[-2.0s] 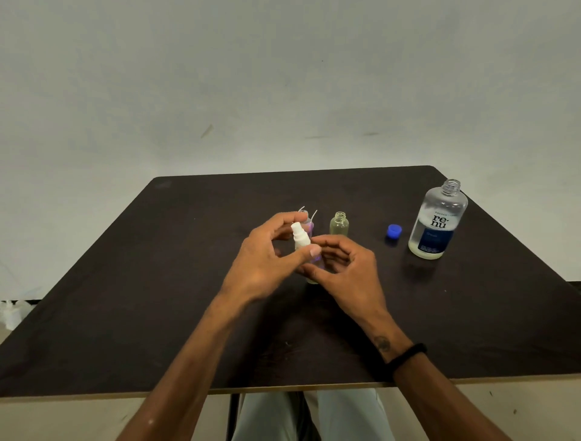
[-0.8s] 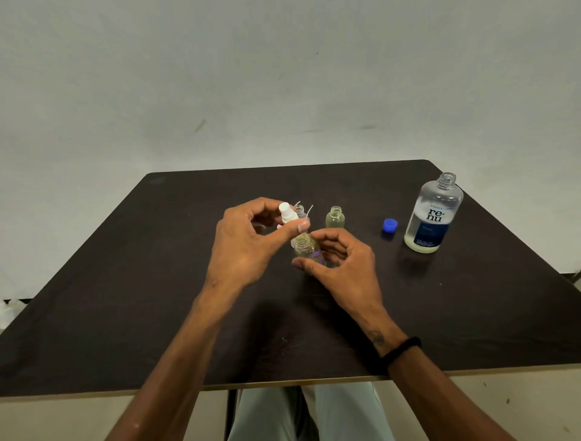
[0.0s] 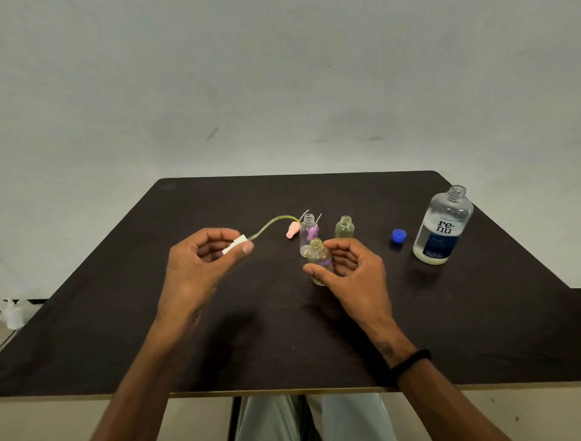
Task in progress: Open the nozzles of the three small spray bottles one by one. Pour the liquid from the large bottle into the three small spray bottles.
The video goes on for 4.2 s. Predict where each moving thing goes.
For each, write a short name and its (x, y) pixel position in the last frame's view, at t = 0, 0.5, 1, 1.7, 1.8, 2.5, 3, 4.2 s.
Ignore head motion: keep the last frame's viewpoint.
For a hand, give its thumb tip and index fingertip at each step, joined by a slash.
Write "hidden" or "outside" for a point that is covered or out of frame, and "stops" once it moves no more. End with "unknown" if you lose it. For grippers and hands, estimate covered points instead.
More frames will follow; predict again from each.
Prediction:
white spray nozzle with tube: (238, 244) (260, 221) (265, 218) stops
small bottle with purple label: (320, 262) (317, 260) (301, 262) (275, 244) (272, 242) (268, 238) stops
small yellowish bottle: (344, 229) (344, 229) (344, 229) (344, 229) (344, 229) (344, 229) (344, 229) (389, 229)
left hand: (249, 246)/(239, 234) (263, 215)/(257, 217) (267, 211)/(259, 215) (254, 233)/(261, 232) (256, 233)/(262, 229) (278, 239)/(281, 244) (336, 251)/(339, 248) (401, 237)/(390, 216)
right hand: (307, 270)/(324, 245) (306, 267)/(321, 243) (295, 271)/(308, 245) (266, 252)/(282, 229) (262, 249)/(277, 227) (313, 261)/(327, 244) (332, 245)/(360, 215) (416, 225)/(456, 202)

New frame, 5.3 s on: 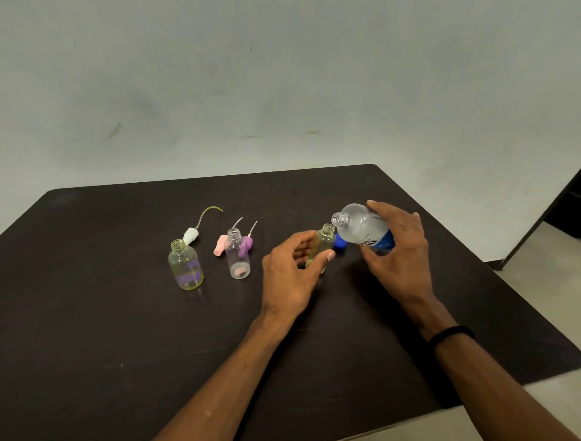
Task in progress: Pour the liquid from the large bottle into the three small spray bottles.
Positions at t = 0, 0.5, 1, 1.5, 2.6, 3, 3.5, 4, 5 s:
right hand: (361, 248)/(375, 205) (366, 247)/(378, 202) (367, 247)/(377, 201) (371, 244)/(377, 200) (374, 239)/(379, 197) stops

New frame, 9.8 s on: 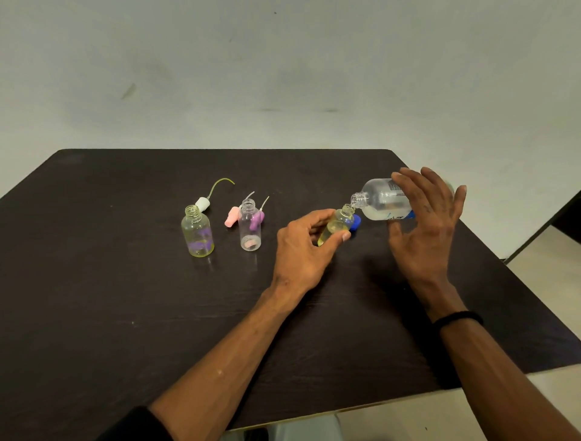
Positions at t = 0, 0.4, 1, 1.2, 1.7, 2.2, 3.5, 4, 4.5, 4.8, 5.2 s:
small yellowish bottle: (337, 225) (337, 226) (337, 225) (337, 225) (337, 226) (337, 225) (337, 226) (335, 224) (327, 209) (328, 204) (328, 204)
large clear Renu bottle: (391, 199) (391, 199) (391, 199) (391, 200) (391, 199) (392, 199) (391, 199) (385, 203) (387, 208) (389, 207) (393, 213)
left hand: (347, 233)/(338, 208) (347, 233)/(338, 209) (347, 233)/(339, 209) (347, 233)/(340, 210) (347, 233)/(339, 209) (347, 233)/(340, 208) (347, 232)/(339, 207) (346, 229)/(333, 206) (335, 213)/(325, 196) (338, 215)/(314, 190) (271, 238)/(248, 229)
right hand: (397, 219)/(401, 173) (397, 219)/(401, 174) (397, 219)/(401, 173) (395, 219)/(401, 174) (397, 218)/(400, 174) (396, 218)/(401, 174) (395, 219)/(398, 174) (380, 224)/(396, 179) (363, 219)/(400, 185) (364, 218)/(402, 185) (368, 223)/(404, 193)

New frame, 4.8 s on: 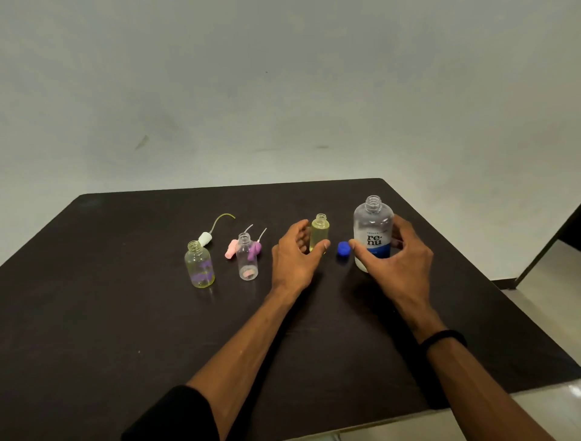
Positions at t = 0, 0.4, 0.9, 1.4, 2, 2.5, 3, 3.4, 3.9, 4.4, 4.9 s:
small clear bottle: (247, 257) (247, 257) (245, 258) (299, 260) (330, 260) stops
left hand: (328, 244)/(306, 221) (263, 269)/(242, 260) (260, 263)/(231, 259) (311, 261)/(294, 248) (335, 268)/(329, 242) (336, 270)/(330, 245) stops
right hand: (351, 246)/(383, 213) (354, 251)/(386, 221) (353, 253)/(387, 222) (350, 255)/(383, 219) (373, 257)/(384, 215) (378, 257)/(383, 212) (383, 255)/(384, 211) (385, 255)/(384, 210) stops

